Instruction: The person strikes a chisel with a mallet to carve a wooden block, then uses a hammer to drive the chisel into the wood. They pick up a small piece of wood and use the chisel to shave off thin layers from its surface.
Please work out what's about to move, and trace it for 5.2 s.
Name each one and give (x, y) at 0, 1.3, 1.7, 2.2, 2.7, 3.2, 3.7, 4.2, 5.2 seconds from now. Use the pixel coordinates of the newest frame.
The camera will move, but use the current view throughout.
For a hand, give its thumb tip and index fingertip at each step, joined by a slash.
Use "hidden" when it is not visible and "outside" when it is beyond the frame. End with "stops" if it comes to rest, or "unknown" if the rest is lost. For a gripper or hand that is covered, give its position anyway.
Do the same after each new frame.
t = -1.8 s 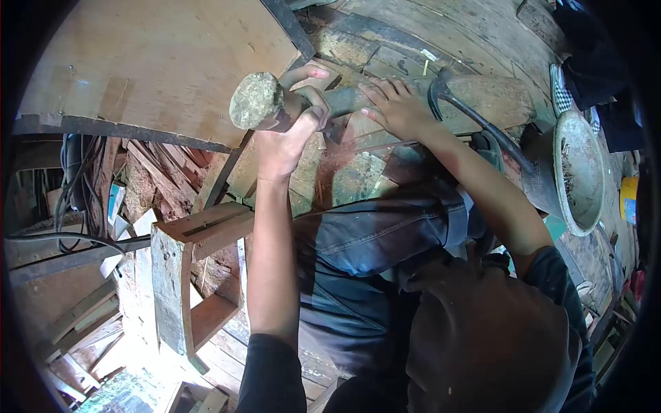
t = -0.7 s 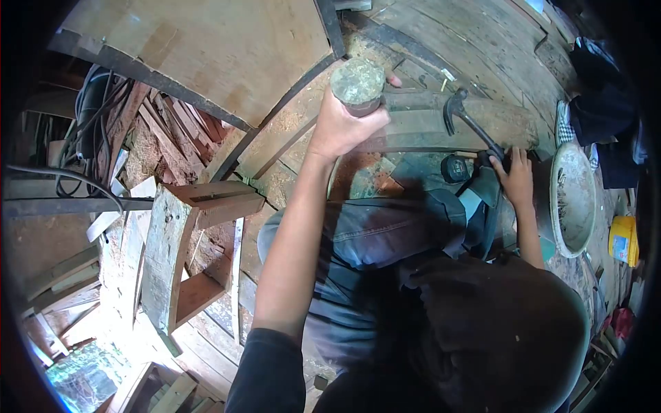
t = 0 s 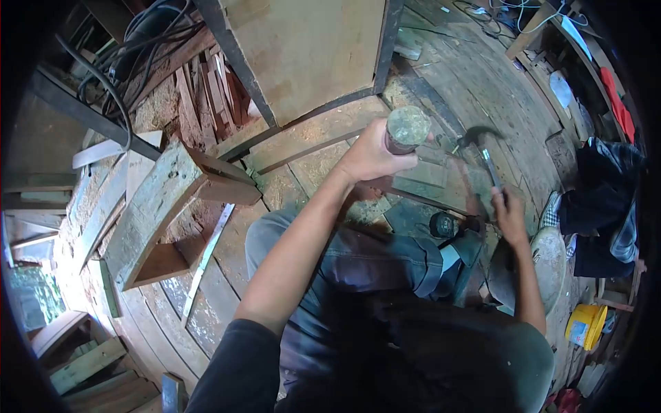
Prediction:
wooden-handled chisel: (403, 139) (406, 141) (405, 146) (395, 145) (382, 191) (371, 212) (370, 138) (361, 126) (358, 130)
claw hammer: (490, 167) (490, 130) (471, 160) (466, 191) stops
small flat piece of wood: (421, 173) (421, 173) (421, 173) (437, 169) (422, 180) (412, 171) (414, 172) (409, 164) (403, 168)
left hand: (415, 157)/(426, 135) (419, 160)/(432, 138) (415, 165)/(428, 146) (410, 160)/(425, 147) (405, 203)/(411, 185) (373, 249)/(396, 223) (392, 144)/(388, 105) (366, 122)/(362, 98) (370, 132)/(364, 106)
right hand: (497, 188)/(496, 199) (510, 184)/(517, 169) (478, 180)/(484, 180) (422, 166)/(431, 147) (400, 179)/(406, 152) (397, 178)/(404, 147) (400, 179)/(408, 147) (402, 180)/(409, 155) (397, 187)/(406, 168)

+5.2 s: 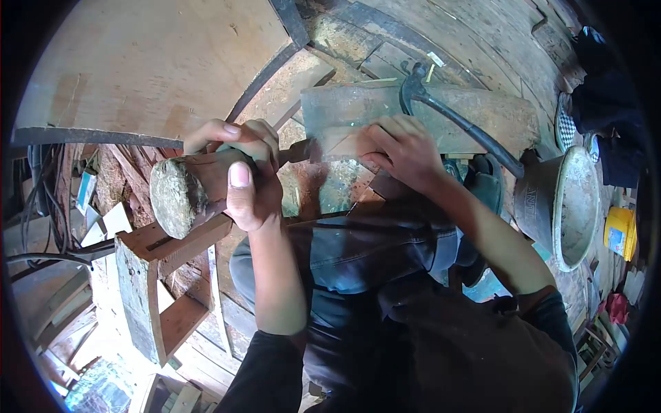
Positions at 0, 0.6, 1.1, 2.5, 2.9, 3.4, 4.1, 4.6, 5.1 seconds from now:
wooden-handled chisel: (229, 173) (238, 175) (247, 153) (255, 156) (240, 164) (229, 168) (224, 167) (224, 99) (276, 80)
small flat piece of wood: (359, 142) (364, 139) (365, 139) (385, 138) stops
left hand: (244, 169)/(226, 123) (247, 173)/(241, 124) (210, 173)/(196, 114) (151, 184)/(173, 157) (129, 212)/(151, 170) (125, 222)/(144, 180) (147, 200)/(159, 150) (246, 57)/(227, 57) (309, 41)/(300, 53)
right hand: (368, 158)/(370, 131) (371, 153)/(375, 123) (371, 153)/(375, 123) (363, 159)/(363, 116) (353, 175)/(354, 120) (344, 208)/(343, 133) (395, 206)/(395, 190) (402, 199)/(405, 185) (406, 199)/(407, 187)

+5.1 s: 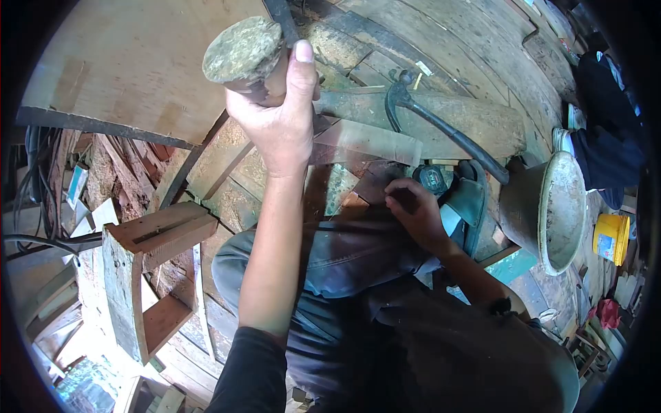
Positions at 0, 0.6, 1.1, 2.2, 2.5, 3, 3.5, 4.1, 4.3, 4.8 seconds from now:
wooden-handled chisel: (263, 77) (290, 83) (290, 94) (271, 99) (265, 104) (277, 111) (294, 88) (316, 96) (316, 101) (312, 94)
left hand: (295, 42)/(287, 53) (351, 63)/(312, 25) (339, 90)/(288, 27) (297, 119)/(212, 42) (293, 124)/(205, 52) (290, 130)/(246, 77) (306, 109)/(235, 16) (300, 91)/(299, 26) (287, 79)/outside (313, 96)/(270, 7)
right hand: (389, 202)/(390, 190) (390, 201)/(390, 193) (389, 196)/(388, 191) (389, 124)/(387, 92) (286, 88)/(250, 57) (298, 94)/(264, 59) (312, 77)/(293, 36) (318, 72)/(317, 36) (320, 76)/(313, 40) (335, 74)/(321, 32)

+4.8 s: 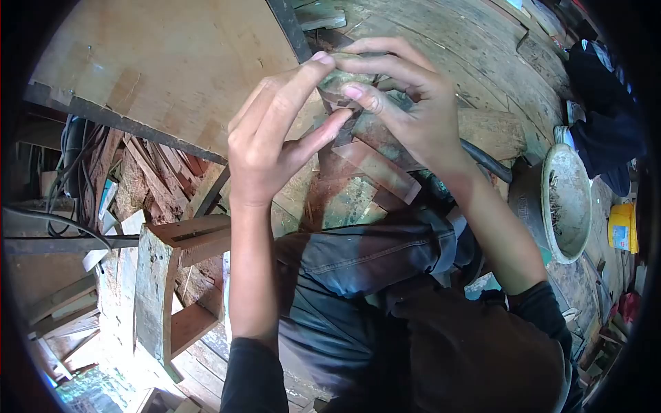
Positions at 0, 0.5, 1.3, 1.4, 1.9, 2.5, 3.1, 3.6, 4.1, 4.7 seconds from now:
wooden-handled chisel: (337, 105) (341, 108) (341, 110) (339, 113) (338, 112) (335, 109) (344, 113) (351, 105) (345, 109) (354, 99)
left hand: (337, 109)/(310, 50) (320, 99)/(319, 57) (317, 104)/(277, 73) (316, 107)/(272, 70) (330, 114)/(284, 65) (340, 114)/(288, 61) (328, 124)/(284, 74) (347, 121)/(291, 75) (360, 124)/(304, 95) (375, 132)/(328, 99)
right hand: (351, 92)/(340, 65) (348, 95)/(337, 69) (351, 97)/(342, 70) (351, 104)/(336, 77) (346, 105)/(336, 78) (346, 110)/(336, 85) (354, 104)/(344, 77) (366, 94)/(356, 68) (356, 107)/(345, 81) (365, 89)/(354, 66)

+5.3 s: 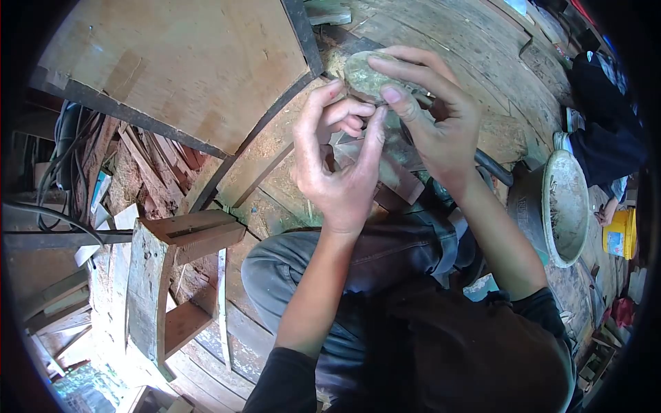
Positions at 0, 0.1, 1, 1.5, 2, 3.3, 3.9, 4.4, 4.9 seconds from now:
wooden-handled chisel: (369, 97) (370, 96) (373, 88) (367, 90) (372, 104) (398, 133) (394, 137) (393, 154) (400, 174)
left hand: (376, 115)/(326, 80) (374, 113)/(324, 77) (373, 107)/(340, 62) (379, 109)/(315, 63) (384, 122)/(337, 79) (390, 134)/(375, 110) (391, 144)/(359, 98) (406, 175)/(389, 98) (401, 190)/(395, 108)
right hand: (383, 92)/(375, 63) (384, 90)/(376, 62) (385, 82)/(380, 54) (381, 89)/(373, 61) (388, 95)/(381, 67) (435, 143)/(434, 110) (441, 155)/(440, 121) (442, 178)/(443, 144) (444, 203)/(444, 169)

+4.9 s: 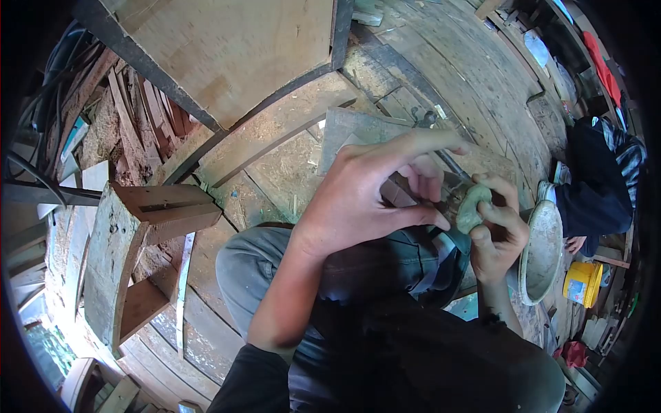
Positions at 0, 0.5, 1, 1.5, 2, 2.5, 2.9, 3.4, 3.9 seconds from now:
wooden-handled chisel: (434, 201) (418, 208) (415, 216) (423, 221) (419, 221) (409, 213) (411, 226) (415, 214) (410, 206)
left hand: (429, 217)/(452, 137) (424, 241)/(444, 125) (419, 234)/(453, 141) (431, 245)/(468, 150) (424, 227)/(465, 154) (419, 234)/(443, 132) (418, 227)/(445, 172) (423, 208)/(451, 170) (419, 218)/(440, 146)
right hand: (467, 238)/(472, 206) (457, 259)/(463, 232) (450, 266)/(455, 242) (451, 265)/(457, 240) (450, 265)/(455, 242) (448, 269)/(453, 249) (444, 280)/(449, 259) (452, 267)/(458, 244) (453, 265)/(455, 242)

